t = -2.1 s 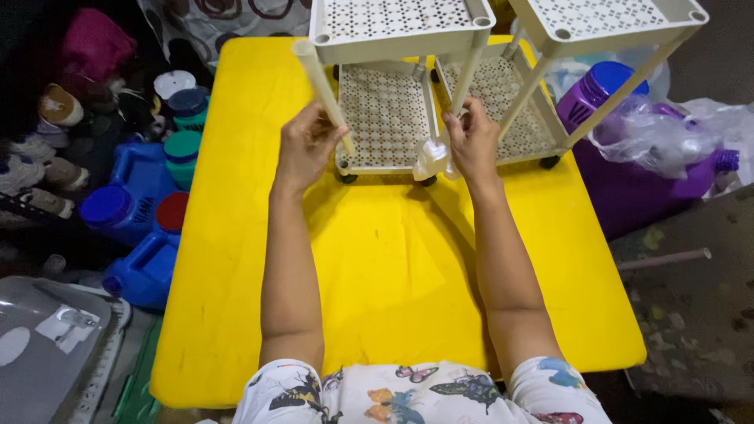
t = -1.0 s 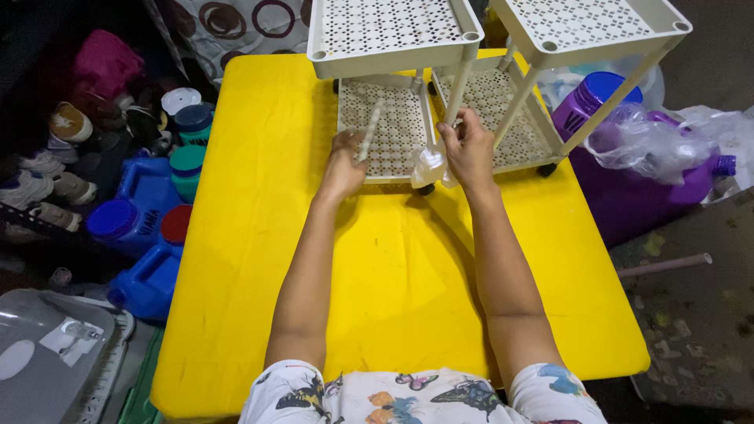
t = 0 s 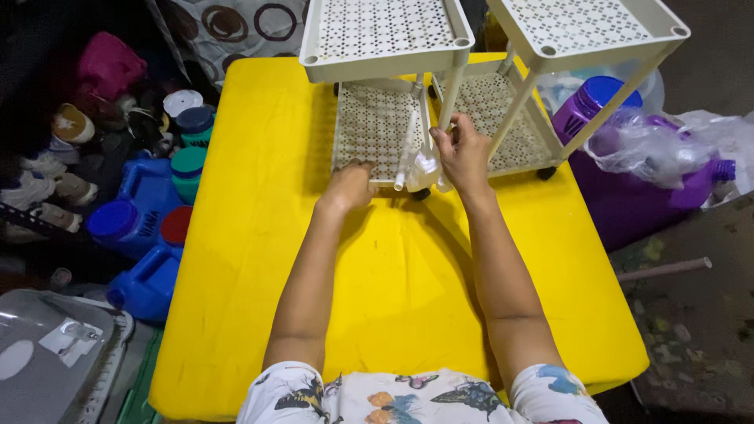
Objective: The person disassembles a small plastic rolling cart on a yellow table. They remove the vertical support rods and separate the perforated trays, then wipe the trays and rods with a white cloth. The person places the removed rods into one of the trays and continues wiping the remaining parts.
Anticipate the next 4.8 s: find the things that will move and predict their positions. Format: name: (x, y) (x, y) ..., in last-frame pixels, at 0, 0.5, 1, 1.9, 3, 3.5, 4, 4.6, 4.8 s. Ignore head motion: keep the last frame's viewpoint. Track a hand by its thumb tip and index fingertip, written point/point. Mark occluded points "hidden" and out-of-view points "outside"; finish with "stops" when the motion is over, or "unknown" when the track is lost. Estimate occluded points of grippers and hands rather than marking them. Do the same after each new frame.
white perforated tray: (386, 27) (384, 31) (387, 34) (381, 29) (377, 25) (346, 18) (347, 18) (351, 21) (350, 23)
perforated tray with wheels: (379, 131) (377, 130) (379, 129) (375, 131) (361, 134) (350, 133) (350, 133) (351, 138) (351, 140)
white plastic rod: (408, 150) (408, 150) (408, 150) (408, 150) (408, 150) (408, 150) (408, 150) (371, 158) (371, 161)
white plastic rod: (449, 104) (448, 104) (450, 104) (440, 108) (418, 124) (353, 126) (342, 118) (322, 119) (321, 124)
white cloth: (422, 171) (422, 171) (424, 170) (423, 179) (423, 191) (411, 178) (408, 169) (407, 181) (408, 187)
left hand: (373, 189)/(370, 166) (372, 184)/(369, 166) (371, 183)/(368, 157) (398, 175)/(399, 168) (395, 192)/(397, 179) (359, 183)/(361, 170) (352, 124)/(346, 109) (328, 100)/(326, 85) (318, 84)/(330, 84)
right hand: (434, 130)/(444, 121) (433, 132)/(445, 121) (434, 130)/(445, 120) (428, 138)/(433, 131) (417, 153)/(425, 140) (429, 163)/(426, 144) (428, 157)/(419, 144) (427, 154)/(412, 143) (416, 156)/(414, 142)

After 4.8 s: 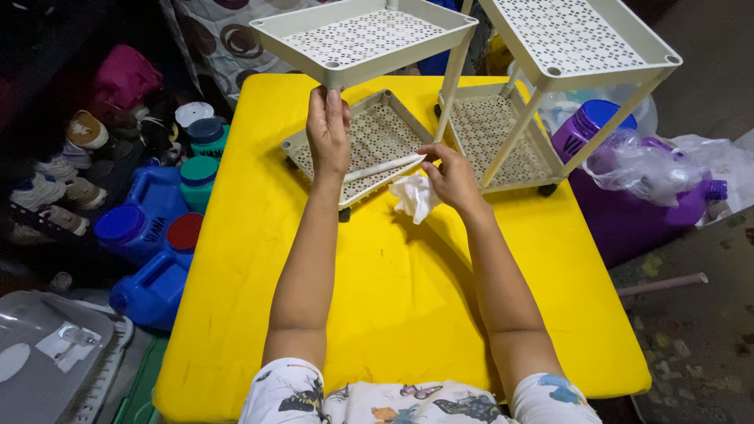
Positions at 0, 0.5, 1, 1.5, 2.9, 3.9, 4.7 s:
white perforated tray: (365, 38) (359, 42) (359, 43) (332, 75) (386, 32) (392, 32) (334, 35)
white plastic rod: (383, 167) (359, 175) stops
white plastic rod: (333, 132) (295, 129) (288, 130) (291, 127) (339, 152) (365, 157) (365, 157)
white plastic rod: (451, 90) (451, 90) (449, 90) (421, 100) (463, 107) (456, 106) (405, 122)
white cloth: (415, 196) (429, 119) (426, 140) (404, 159) (418, 163) (414, 166) (388, 195)
left hand: (333, 94)/(343, 95) (300, 94)/(319, 93) (310, 101)/(321, 90) (315, 118)/(329, 113) (299, 174)/(305, 161) (345, 188)/(356, 185) (376, 142)/(368, 119)
right hand: (423, 166)/(422, 152) (447, 106)/(488, 61) (443, 108)/(465, 79) (423, 124)/(427, 119) (450, 131)/(453, 125) (441, 129)/(445, 123) (395, 151)/(402, 143)

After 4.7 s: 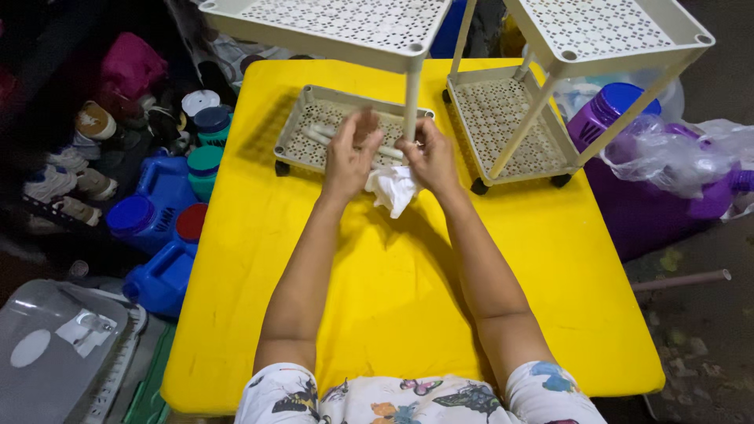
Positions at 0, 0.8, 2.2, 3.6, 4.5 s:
white perforated tray: (336, 20) (318, 40) (275, 51) (301, 60) (367, 116)
white plastic rod: (410, 112) (413, 112) (412, 147) (381, 161) hidden
white cloth: (394, 187) (403, 174) (416, 190) (432, 187) (438, 203)
left hand: (380, 133)/(372, 109) (340, 77)/(367, 82) (330, 111)/(331, 102) (348, 123)/(354, 115) (297, 133)/(283, 122)
right hand: (401, 142)/(408, 133) (414, 135)/(417, 124) (408, 149)/(404, 133) (430, 138)/(429, 125) (433, 153)/(442, 145)

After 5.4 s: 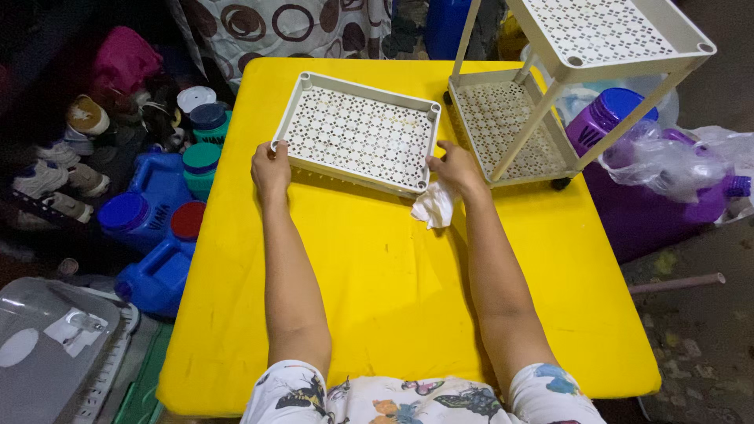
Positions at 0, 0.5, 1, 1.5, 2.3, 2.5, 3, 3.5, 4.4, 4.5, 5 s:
white perforated tray: (358, 132) (360, 131) (365, 130) (363, 130) (362, 128) (363, 128) (363, 133) (356, 125) (372, 103) (375, 104) (369, 107)
perforated tray with wheels: (351, 180) (351, 180) (351, 180) (351, 180) (351, 180) (355, 174) (364, 181) (359, 172) (349, 153) (353, 156) (358, 165)
white cloth: (434, 206) (435, 208) (429, 203) (444, 212) (438, 208) (437, 208) (437, 205) (432, 201) (425, 203) (425, 206) (418, 204)
left hand: (283, 142)/(276, 146) (290, 139)/(278, 134) (281, 143)/(281, 145) (281, 140)/(279, 147) (286, 141)/(285, 144) (287, 148)/(286, 149) (296, 152)/(303, 157) (293, 147)/(283, 142) (385, 146)/(360, 155) (394, 152)/(364, 166) (394, 156)/(375, 160)
right hand: (427, 160)/(440, 144) (421, 163)/(426, 171) (430, 151)/(442, 145) (427, 172)/(438, 151) (430, 166)/(436, 158) (432, 165)/(440, 156) (439, 158)/(444, 149) (430, 153)/(440, 138) (415, 150)/(426, 142) (410, 154)/(419, 146) (405, 155)/(415, 141)

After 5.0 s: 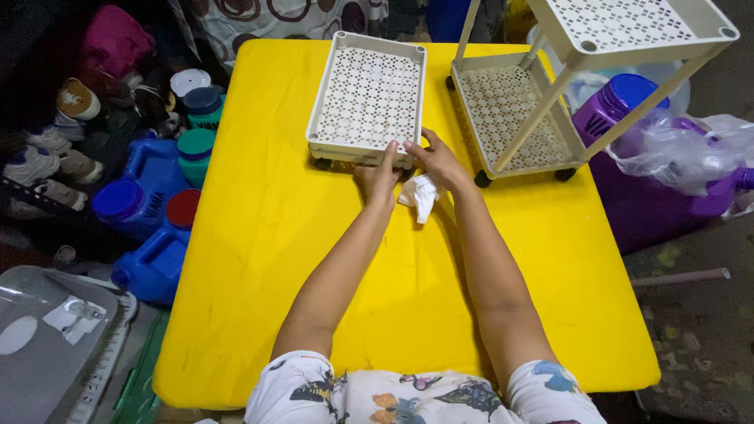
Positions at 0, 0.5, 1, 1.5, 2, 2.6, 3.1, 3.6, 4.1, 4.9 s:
perforated tray with wheels: (357, 154) (356, 153) (372, 149) (368, 154) stops
left hand: (394, 145)/(374, 150) (381, 142)/(365, 144) (374, 135)/(375, 147) (331, 118)/(323, 122) (324, 128)/(312, 121) stops

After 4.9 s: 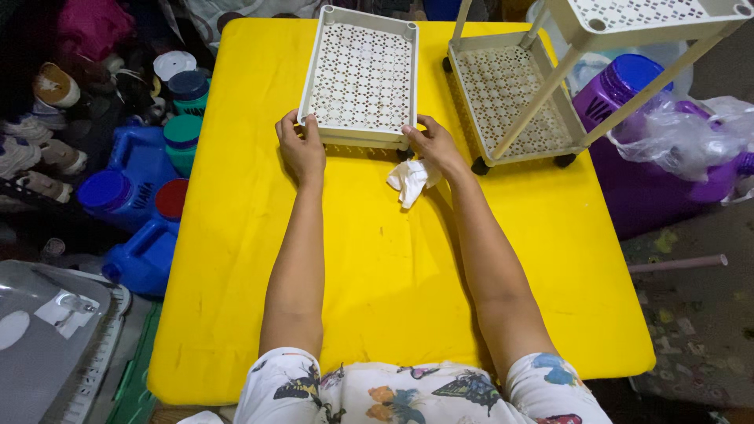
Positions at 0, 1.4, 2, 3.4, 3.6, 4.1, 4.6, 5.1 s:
white perforated tray: (362, 73) (335, 74) (331, 72) (302, 86) (299, 86) (300, 87) (325, 89) (331, 92)
perforated tray with wheels: (358, 140) (333, 138) (329, 138) (297, 152) (294, 151) (293, 152) (263, 109) (263, 109)
white cloth: (409, 180) (420, 163) (514, 185) (478, 146) (502, 129) (505, 156) (518, 170) (533, 167)
two-tier plastic rolling cart: (570, 62) (570, 62) (569, 64) (452, 53) (452, 51) (469, 57) (498, 64) (521, 62)
left hand: (311, 116)/(301, 114) (356, 137)/(352, 126) (351, 135)/(343, 123) (396, 156)/(385, 132) (366, 159)/(356, 124) (347, 151)/(348, 132) (367, 143)/(377, 133) (368, 149)/(379, 131)
right hand: (404, 128)/(412, 119) (431, 108)/(434, 90) (513, 136)/(529, 122) (510, 93)/(519, 84) (527, 92)/(566, 69) (524, 111)/(532, 101) (542, 124)/(555, 115) (558, 124)/(575, 111)

